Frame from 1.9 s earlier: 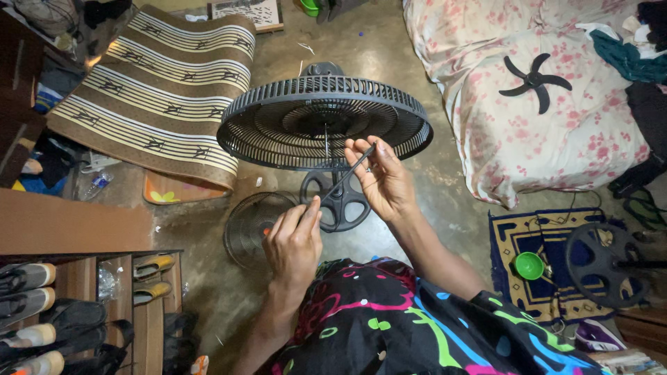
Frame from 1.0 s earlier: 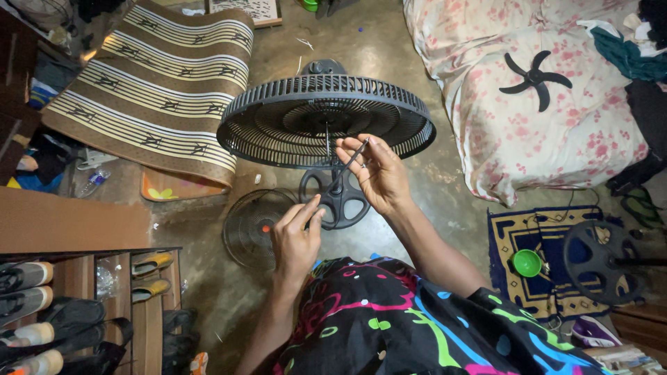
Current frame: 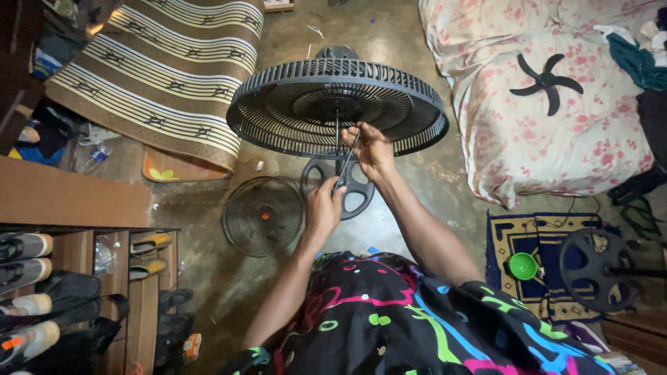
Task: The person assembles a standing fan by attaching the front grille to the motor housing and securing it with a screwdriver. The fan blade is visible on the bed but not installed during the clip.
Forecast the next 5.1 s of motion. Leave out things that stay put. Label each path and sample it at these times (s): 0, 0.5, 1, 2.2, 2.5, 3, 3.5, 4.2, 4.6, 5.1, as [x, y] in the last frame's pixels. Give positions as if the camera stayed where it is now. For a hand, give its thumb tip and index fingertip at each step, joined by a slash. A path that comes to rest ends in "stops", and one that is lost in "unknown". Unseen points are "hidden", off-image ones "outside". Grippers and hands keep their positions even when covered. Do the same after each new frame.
long screwdriver with dark handle: [345, 167] [346, 160] [349, 160] [341, 153] [341, 152] [336, 146] [340, 151] [342, 154] [339, 156] [307, 207]
standing fan head with deep black grille: [337, 106] [337, 106] [337, 106] [337, 106] [337, 106] [337, 106] [337, 106] [319, 116] [317, 115] [331, 108]
small silver screw: hidden hidden hidden hidden [388, 185] [380, 196] [400, 172] hidden hidden hidden
small silver screw: hidden hidden hidden hidden [395, 193] [400, 207] [403, 177] hidden hidden hidden
left hand: [343, 188]/[337, 178] [351, 178]/[343, 172] [353, 177]/[347, 172] [344, 174]/[348, 167] [341, 172]/[347, 164] [338, 172]/[344, 165] [349, 175]/[342, 166] [344, 174]/[344, 165] [340, 176]/[342, 170] [306, 222]/[309, 216]
right hand: [366, 124]/[359, 125] [361, 115]/[356, 117] [365, 119]/[358, 120] [411, 156]/[403, 138] [397, 181]/[387, 168] [416, 163]/[368, 158] [416, 147]/[396, 151] [410, 112]/[423, 95] [412, 105]/[423, 95] [380, 182]/[377, 174]

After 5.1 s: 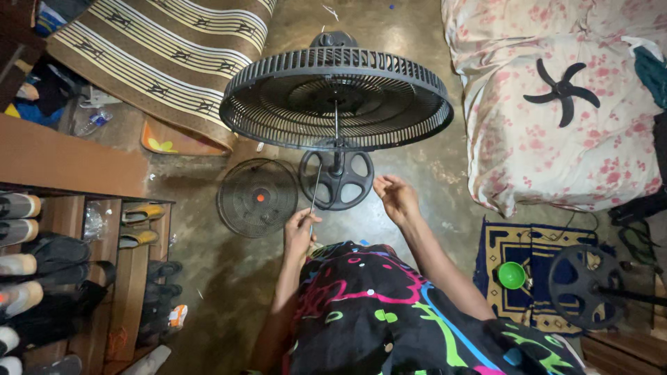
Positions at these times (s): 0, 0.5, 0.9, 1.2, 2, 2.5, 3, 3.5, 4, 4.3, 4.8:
standing fan head with deep black grille: [336, 98] [336, 98] [336, 98] [336, 98] [401, 112] [405, 110] [403, 105] [391, 111] [384, 111] stops
right hand: [389, 181]/[387, 173] [387, 123]/[382, 134] [386, 122]/[379, 118] [388, 117]/[388, 116] [398, 113]/[398, 111] [399, 111]/[399, 109] [401, 105]/[400, 103] [398, 107]/[396, 109] [394, 107]/[387, 115] [393, 104]/[377, 118] [396, 101]/[374, 121]

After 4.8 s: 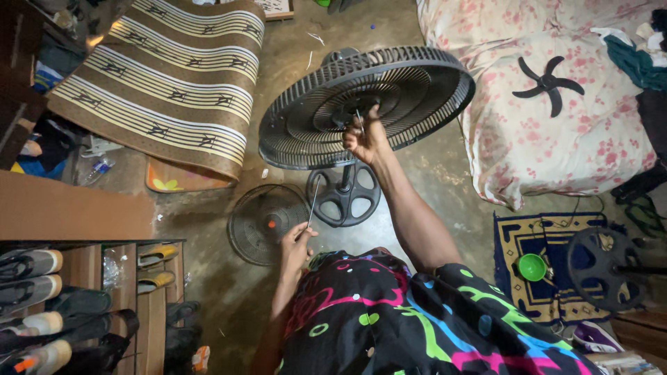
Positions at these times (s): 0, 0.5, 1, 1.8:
long screwdriver with dark handle: [312, 211] [316, 215] [316, 212] [355, 171]
left hand: [309, 230]/[310, 224] [312, 233]/[314, 227] [313, 230]/[314, 224] [354, 193]/[349, 178]
right hand: [378, 104]/[360, 125] [389, 106]/[366, 123] [391, 101]/[366, 117] [372, 109]/[369, 120]

